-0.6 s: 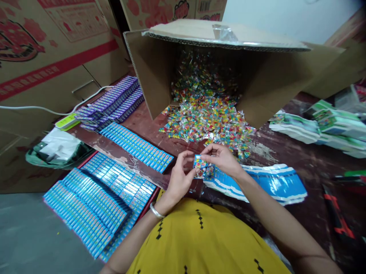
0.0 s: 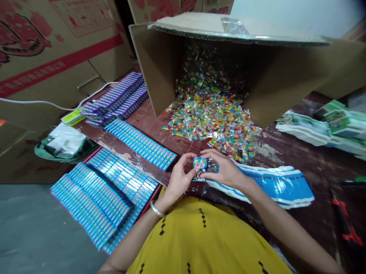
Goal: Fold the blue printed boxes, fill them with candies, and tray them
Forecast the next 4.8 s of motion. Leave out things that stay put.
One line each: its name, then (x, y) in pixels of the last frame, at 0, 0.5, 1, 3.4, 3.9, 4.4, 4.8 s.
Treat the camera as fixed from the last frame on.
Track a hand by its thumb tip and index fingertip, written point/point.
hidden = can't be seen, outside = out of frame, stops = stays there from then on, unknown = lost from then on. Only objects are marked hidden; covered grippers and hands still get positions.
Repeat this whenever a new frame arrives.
blue printed candy box: (200, 166) (175, 161) stops
blue printed candy box: hidden (212, 166) (214, 166) hidden hidden (202, 171) (206, 173)
left hand: (200, 168)/(197, 157) (176, 163)/(174, 159) (212, 181)/(205, 163) unknown
right hand: (203, 176)/(201, 159) (217, 161)/(215, 153) (218, 151)/(217, 154) unknown

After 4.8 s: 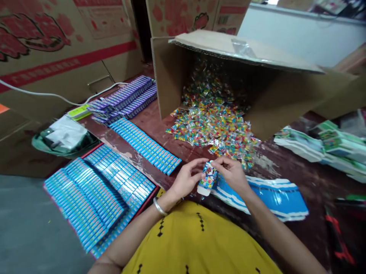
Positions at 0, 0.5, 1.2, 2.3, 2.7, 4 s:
blue printed candy box: (208, 178) (206, 172) (206, 166) (216, 174) (212, 169) (210, 173)
left hand: (207, 175)/(209, 162) (204, 167)/(195, 164) (209, 171)/(209, 164) (215, 179)/(217, 172) (215, 176)/(210, 156) (210, 177)/(207, 161)
right hand: (213, 164)/(214, 169) (251, 158)/(251, 160) (256, 158)/(255, 160) (224, 169)/(225, 166) (229, 160)/(224, 155) (212, 163)/(214, 165)

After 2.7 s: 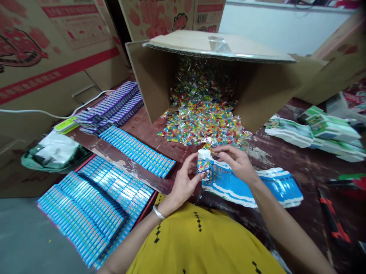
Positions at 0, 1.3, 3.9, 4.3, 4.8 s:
blue printed candy box: (204, 167) (203, 171) (172, 172) stops
blue printed candy box: hidden hidden (207, 169) (210, 169) (199, 161)
left hand: (205, 174)/(199, 154) (201, 175)/(197, 160) (209, 173)/(210, 159) (211, 179)/(216, 166) (202, 175)/(207, 159)
right hand: (217, 155)/(213, 151) (202, 161)/(205, 162) unknown

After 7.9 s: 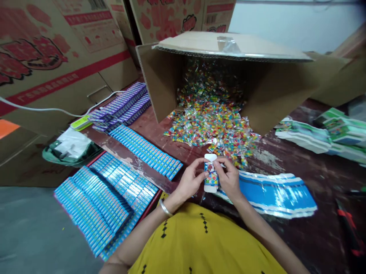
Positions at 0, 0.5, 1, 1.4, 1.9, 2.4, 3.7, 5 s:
blue printed candy box: (211, 174) (207, 177) (209, 176) (207, 175) (207, 163) (215, 169) (207, 178) (205, 171)
clear packet of colorful candies: hidden hidden hidden hidden (244, 158) (221, 148) hidden hidden
left hand: (210, 173)/(210, 162) (207, 173)/(202, 161) (208, 175)/(208, 160) (204, 170)/(200, 164) (205, 171)/(204, 162) (214, 177)/(214, 169) (212, 183)/(209, 163) (203, 174)/(200, 161)
right hand: (215, 164)/(214, 164) (210, 163)/(213, 164) (211, 162)/(214, 165) (234, 156)/(231, 156) (245, 158)/(249, 160) (227, 151)/(227, 148) (211, 166)/(214, 161) (205, 183)/(201, 161)

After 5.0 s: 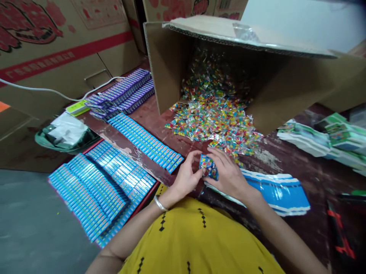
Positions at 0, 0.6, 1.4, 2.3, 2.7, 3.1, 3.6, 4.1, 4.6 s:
blue printed candy box: (208, 167) (181, 162) (180, 168) stops
blue printed candy box: hidden (213, 170) (221, 165) (213, 162) (215, 165) (214, 172) (212, 172) stops
left hand: (205, 169)/(203, 155) (185, 167)/(184, 155) (226, 182)/(216, 157) (214, 165)/(216, 166) (215, 167)/(209, 149) (215, 172)/(215, 161) (213, 172)/(210, 159) (212, 173)/(214, 158) (209, 165)/(202, 158)
right hand: (206, 178)/(204, 156) (225, 157)/(224, 154) (224, 155)/(226, 159) (216, 171)/(217, 164) (219, 163)/(221, 151) (220, 163)/(221, 164) (217, 161)/(219, 161) (218, 161)/(219, 165) (226, 169)/(226, 151)

